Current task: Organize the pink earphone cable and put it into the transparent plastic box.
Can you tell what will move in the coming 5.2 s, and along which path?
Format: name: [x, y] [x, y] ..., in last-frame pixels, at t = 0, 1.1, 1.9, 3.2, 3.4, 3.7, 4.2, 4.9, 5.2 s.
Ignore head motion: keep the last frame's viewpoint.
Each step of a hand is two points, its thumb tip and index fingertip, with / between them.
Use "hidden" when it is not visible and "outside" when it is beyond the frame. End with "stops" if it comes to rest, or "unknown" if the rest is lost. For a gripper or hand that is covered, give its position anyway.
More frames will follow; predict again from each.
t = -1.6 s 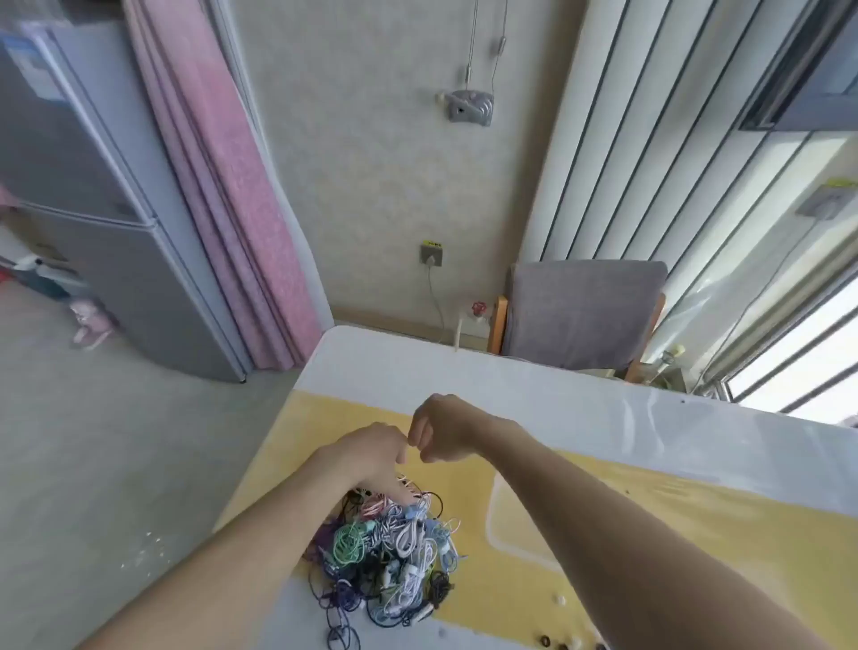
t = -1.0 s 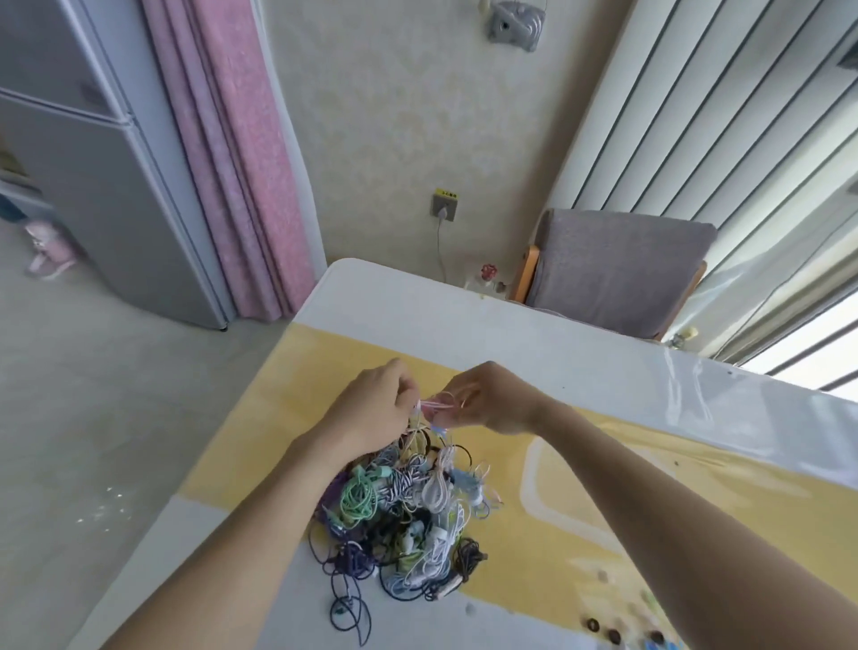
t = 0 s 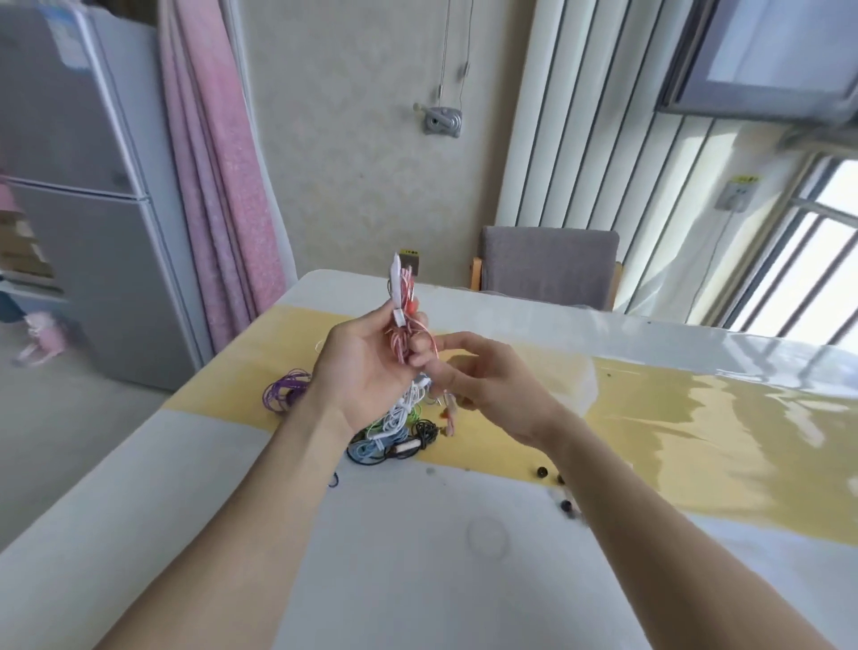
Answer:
pink earphone cable: [404, 311] [499, 469] [476, 461] [479, 457] [482, 454] [498, 458] [486, 465] stops
white silicone ear tip: hidden hidden [565, 445] [565, 445] [565, 445] [557, 440] [544, 431] [528, 448] [526, 454]
left hand: [403, 300]/[421, 309] [530, 472]/[531, 472] [482, 406]/[491, 431] [486, 418]/[494, 436] [494, 419]/[498, 438] [507, 434]/[510, 453] [501, 433]/[511, 450] [507, 432]/[504, 454] [506, 436]/[500, 461]
right hand: [426, 365]/[426, 360] [528, 461]/[533, 460] [507, 542]/[505, 508] [516, 492]/[520, 474] [518, 483]/[519, 481] [570, 441]/[561, 434] [548, 431]/[547, 434] [533, 455]/[525, 446] [531, 462]/[522, 451]

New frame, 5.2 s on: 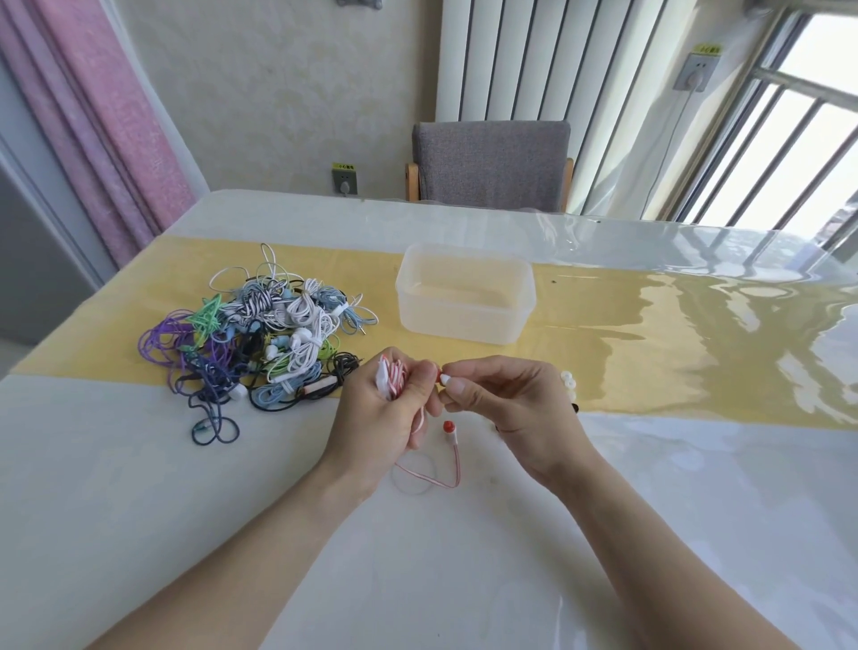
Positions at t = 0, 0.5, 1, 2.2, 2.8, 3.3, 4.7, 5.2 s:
pink earphone cable: [398, 391] [402, 395] [401, 397] [406, 418] [408, 421] [418, 423] [444, 365] [442, 370]
white silicone ear tip: [567, 375] [567, 375] [567, 375] hidden hidden hidden [494, 361] [492, 354]
left hand: [426, 361]/[420, 390] [435, 369]/[412, 399] [443, 364]/[436, 391] [449, 389]/[455, 377] [448, 381]/[458, 386] [457, 393]/[465, 393] [489, 355]/[485, 356] [489, 360]/[481, 361]
right hand: [452, 387]/[444, 376] [449, 387]/[450, 380] [454, 382]/[442, 367] [470, 395]/[469, 392] [543, 351]/[525, 345] [578, 370]/[565, 375] [502, 363]/[501, 357] [495, 361]/[498, 344]

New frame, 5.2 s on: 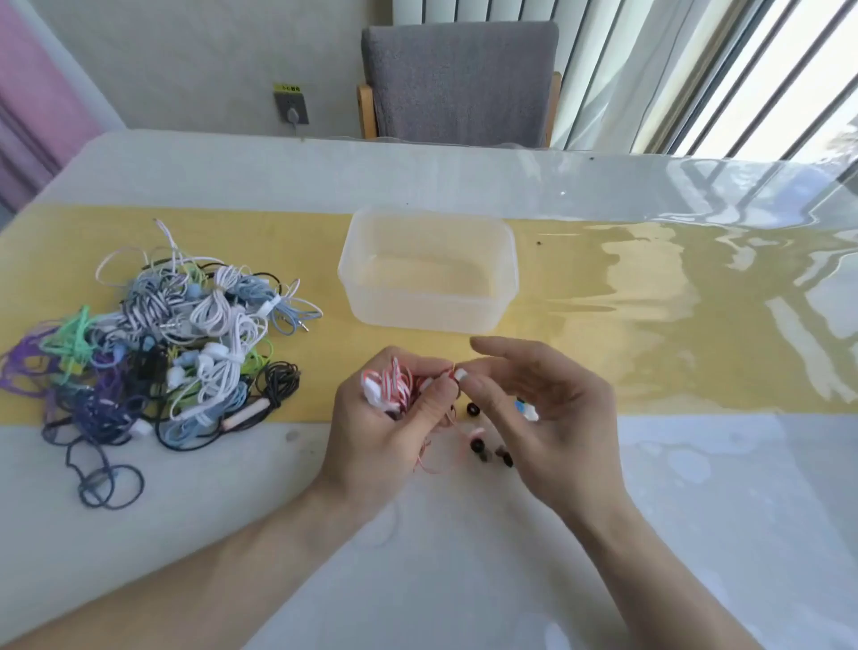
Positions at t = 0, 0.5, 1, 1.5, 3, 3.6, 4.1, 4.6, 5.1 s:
pink earphone cable: [398, 393] [400, 391] [405, 396] [402, 406] [408, 421] [396, 385] [392, 364] [389, 384] [408, 337]
white silicone ear tip: [460, 375] [464, 384] [468, 394] [461, 403] [455, 382] hidden hidden hidden hidden
left hand: [458, 378]/[447, 377] [464, 376]/[448, 375] [465, 392]/[449, 386] [451, 397]/[443, 405] [455, 374]/[448, 404] [434, 334]/[453, 325] [439, 332]/[438, 335] [443, 344]/[448, 357] [418, 280]/[456, 297]
right hand: [465, 380]/[468, 360] [473, 392]/[471, 381] [478, 392]/[474, 395] [471, 404]/[465, 403] [467, 383]/[457, 376] [467, 357]/[475, 318] [450, 349]/[452, 335] [459, 348]/[457, 355] [390, 386]/[408, 293]

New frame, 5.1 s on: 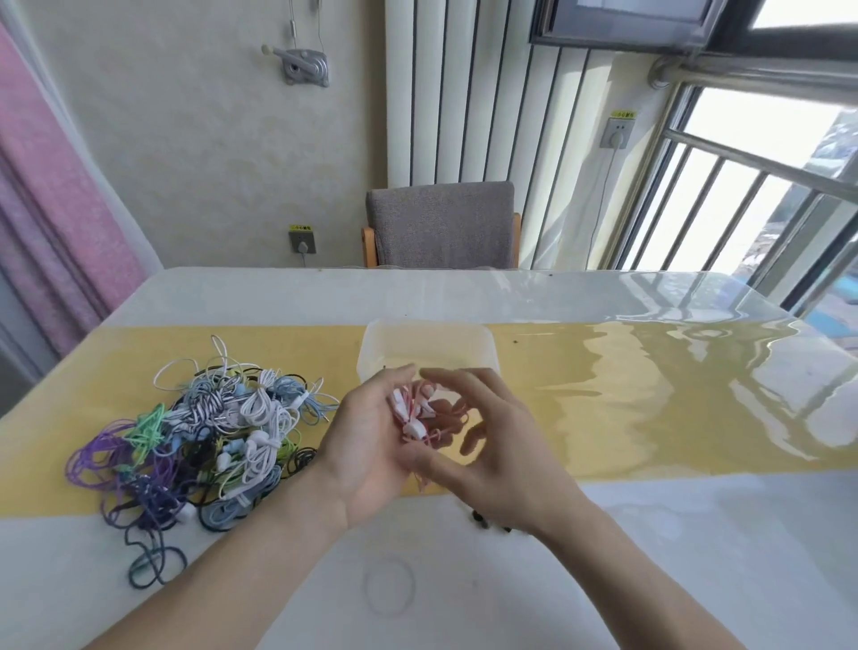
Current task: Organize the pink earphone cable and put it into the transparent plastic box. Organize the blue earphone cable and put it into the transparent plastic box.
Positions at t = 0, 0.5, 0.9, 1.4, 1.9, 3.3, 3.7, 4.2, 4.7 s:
pink earphone cable: [418, 415] [418, 336] [388, 363] hidden hidden [401, 430] stops
blue earphone cable: [299, 397] [302, 399] [305, 401] [309, 403] [380, 420] [383, 509] [373, 496] [385, 510] [391, 519]
left hand: [425, 371]/[452, 383] [395, 335]/[384, 310] [333, 402]/[314, 378] [292, 399]/[299, 381] [388, 437]/[390, 417] [433, 512]/[445, 496] [418, 492]/[429, 470] [425, 512]/[439, 500] [432, 524]/[444, 520]
right hand: [406, 453]/[417, 381] [411, 340]/[420, 340] [398, 352]/[411, 361] [378, 379]/[360, 364] [398, 424]/[392, 422] [442, 509]/[452, 501] [431, 511]/[449, 492] [546, 464]/[532, 460] [521, 483]/[527, 488]

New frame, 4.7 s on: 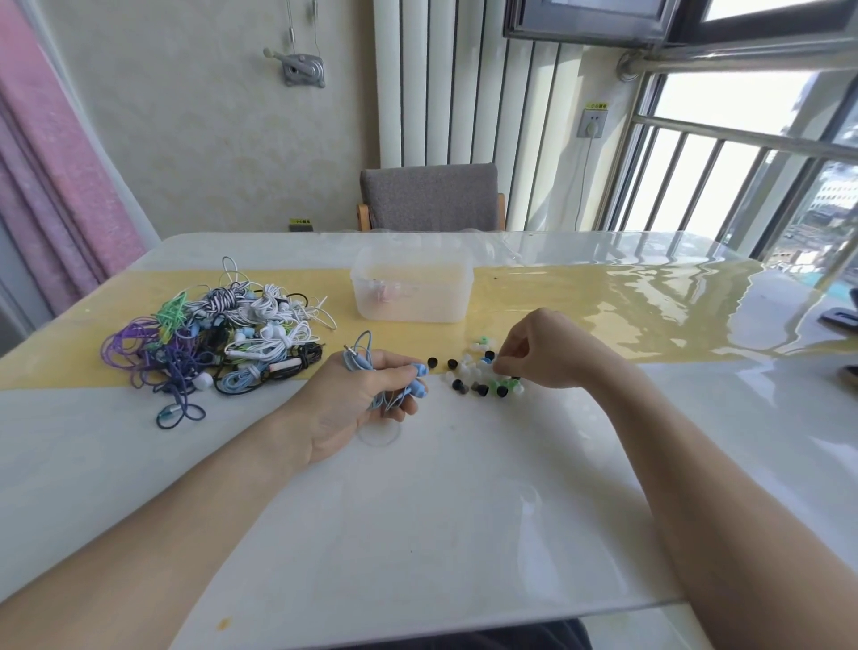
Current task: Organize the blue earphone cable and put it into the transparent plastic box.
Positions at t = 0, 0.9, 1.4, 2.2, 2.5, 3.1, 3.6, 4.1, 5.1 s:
blue earphone cable: [379, 373] [369, 356] [379, 371] [366, 353] [367, 355] [371, 367] [368, 364] stops
white silicone ear tip: hidden [454, 323] [441, 352] [424, 333] [423, 345] [425, 363] [415, 351] stops
left hand: [415, 374]/[425, 375] [407, 348]/[416, 343] [411, 365]/[417, 362] [409, 339]/[416, 325] [419, 348]/[421, 337] [423, 366]/[421, 360] [404, 350]/[413, 345] [403, 359]/[410, 354] [402, 360]/[410, 357]
right hand: [495, 362]/[501, 368] [462, 323]/[462, 329] [445, 356]/[451, 352] [427, 349]/[431, 333] [417, 358]/[423, 348] [423, 384]/[432, 375] [417, 362]/[413, 352] stops

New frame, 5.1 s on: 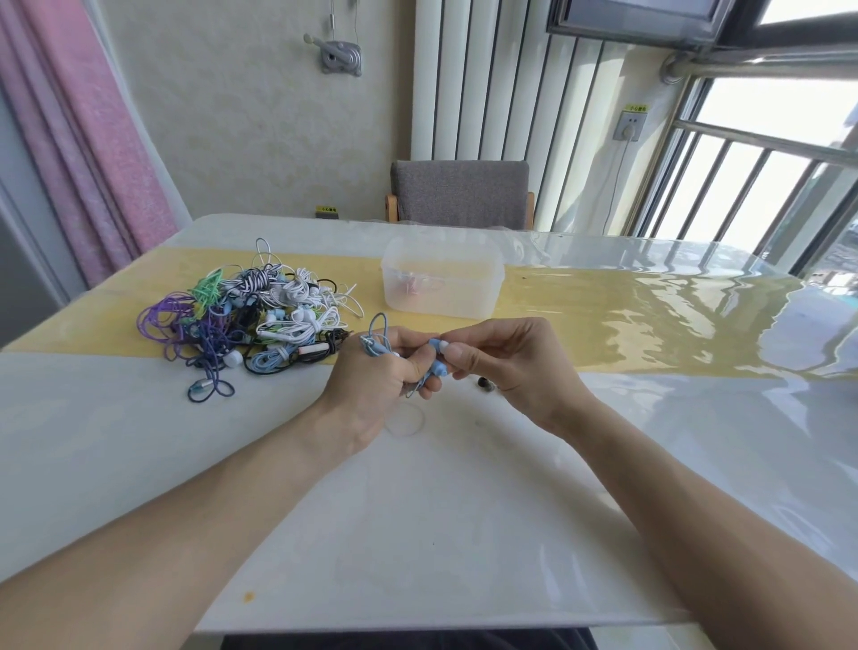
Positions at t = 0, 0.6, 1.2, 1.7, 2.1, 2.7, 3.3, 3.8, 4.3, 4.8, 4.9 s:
left hand: [431, 353]/[440, 350] [441, 354]/[451, 362] [443, 345]/[451, 358] [437, 334]/[452, 347] [438, 332]/[451, 342] [443, 340]/[457, 349] [443, 340]/[452, 355] [446, 345]/[455, 359] [444, 349]/[452, 361] [440, 348]/[457, 373] [441, 348]/[459, 371]

